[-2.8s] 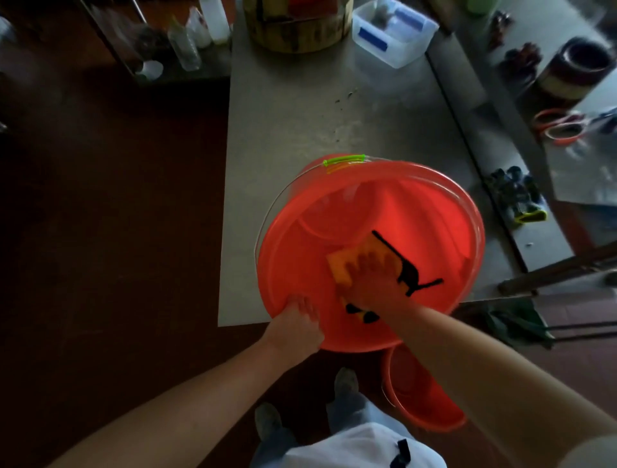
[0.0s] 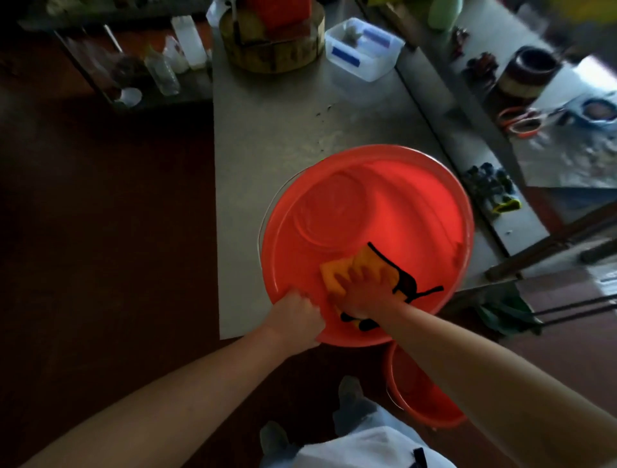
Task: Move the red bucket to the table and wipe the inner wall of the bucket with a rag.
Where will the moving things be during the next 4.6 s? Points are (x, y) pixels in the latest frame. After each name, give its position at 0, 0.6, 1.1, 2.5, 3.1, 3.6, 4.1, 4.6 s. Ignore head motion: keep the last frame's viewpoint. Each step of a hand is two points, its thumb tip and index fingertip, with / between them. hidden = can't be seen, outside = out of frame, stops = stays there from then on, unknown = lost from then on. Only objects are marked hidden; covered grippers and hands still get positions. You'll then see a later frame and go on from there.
red plastic bucket: (362, 241) (354, 239) (358, 233) (344, 226) (348, 226) (362, 228) (372, 226) (367, 234)
yellow rag with black trim: (366, 282) (368, 291) (353, 261) (355, 291) (369, 287) (352, 268) (350, 259) (364, 262)
left hand: (319, 336)/(299, 327) (319, 334)/(299, 324) (313, 340)/(295, 329) (298, 340)/(287, 311) (319, 329)/(301, 294) (330, 341)/(308, 320) (305, 326)/(302, 326) (308, 331)/(300, 327)
right hand: (330, 293)/(338, 271) (331, 299)/(340, 280) (326, 279)/(332, 261) (355, 339)/(339, 294) (352, 329)/(350, 289) (326, 277)/(322, 262) (315, 266)/(324, 253) (336, 275)/(346, 256)

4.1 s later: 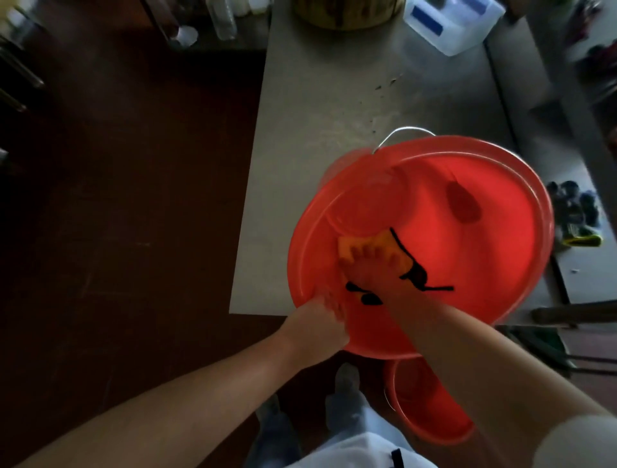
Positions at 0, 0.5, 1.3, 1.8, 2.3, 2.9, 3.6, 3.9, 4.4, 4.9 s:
red plastic bucket: (413, 238) (405, 246) (402, 260) (391, 260) (387, 241) (387, 227) (386, 244) (399, 240) (389, 235) (385, 257)
yellow rag with black trim: (378, 263) (393, 270) (397, 316) (387, 331) (383, 290) (379, 269) (388, 310) (381, 273) (379, 284) (378, 328)
left hand: (314, 330)/(311, 329) (316, 335)/(308, 330) (334, 354)/(318, 337) (332, 356)/(316, 331) (337, 352)/(310, 320) (334, 347)/(304, 325) (338, 352)/(306, 329) (343, 350)/(309, 331) (336, 348)/(306, 322) (312, 347)/(294, 317)
right hand: (338, 262)/(351, 250) (359, 278)/(374, 259) (367, 328)/(376, 301) (350, 336)/(367, 318) (347, 292)/(358, 273) (345, 274)/(357, 259) (347, 309)/(364, 286) (350, 278)/(362, 264) (343, 293)/(356, 270) (355, 371)/(356, 312)

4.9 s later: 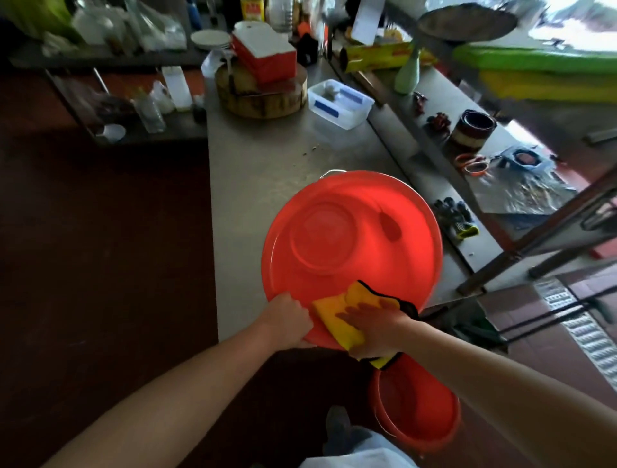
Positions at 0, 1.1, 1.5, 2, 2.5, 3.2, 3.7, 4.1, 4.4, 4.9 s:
red plastic bucket: (350, 258) (334, 240) (344, 241) (352, 245) (354, 248) (356, 254) (355, 252) (350, 256) (353, 253) (365, 256)
yellow rag with black trim: (359, 317) (365, 294) (365, 299) (352, 276) (352, 282) (352, 292) (375, 287) (376, 313) (362, 302) (346, 279)
left hand: (314, 345)/(291, 328) (289, 311)/(280, 304) (329, 335)/(306, 314) (338, 336)/(310, 329) unknown
right hand: (351, 356)/(339, 313) (375, 327)/(351, 296) (348, 317)/(345, 295) (333, 281)/(338, 277) unknown

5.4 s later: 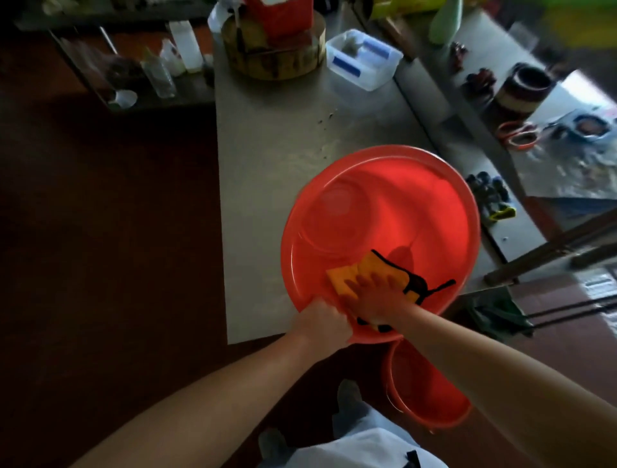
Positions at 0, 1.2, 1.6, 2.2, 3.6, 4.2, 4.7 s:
red plastic bucket: (376, 240) hidden (376, 241) (366, 246) (319, 195) (322, 186) (311, 187)
yellow rag with black trim: (372, 284) hidden (362, 273) (372, 301) (336, 219) (308, 216) (298, 213)

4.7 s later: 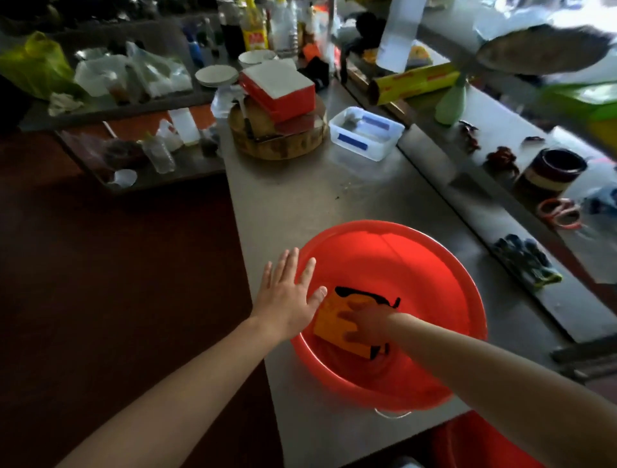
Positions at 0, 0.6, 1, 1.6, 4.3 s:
yellow rag with black trim: (352, 320) (357, 313) (368, 311) (378, 316) (388, 352)
left hand: (323, 285)/(310, 253) (322, 288)/(307, 262) (324, 285)/(312, 263) (324, 284)/(314, 263) (329, 284)/(324, 264)
right hand: (346, 337)/(340, 311) (336, 338)/(330, 308) (344, 332)/(342, 303) (366, 329)/(358, 307) (379, 380)/(367, 366)

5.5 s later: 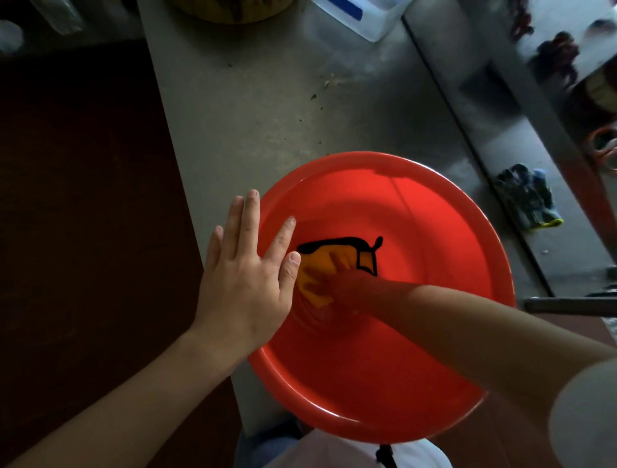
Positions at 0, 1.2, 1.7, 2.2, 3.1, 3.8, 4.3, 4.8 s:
red plastic bucket: (373, 295) (372, 300) (373, 300) (376, 302) (433, 373) (410, 351) (437, 374) (425, 402)
yellow rag with black trim: (333, 270) hidden hidden (339, 297) (451, 302) outside (520, 347) (476, 339)
left hand: (290, 252)/(286, 215) (294, 254)/(287, 217) (296, 251)/(284, 216) (293, 250)/(288, 215) (472, 443)/(441, 382) (465, 370)/(454, 339) (360, 345)/(341, 308) (395, 410)/(345, 349)

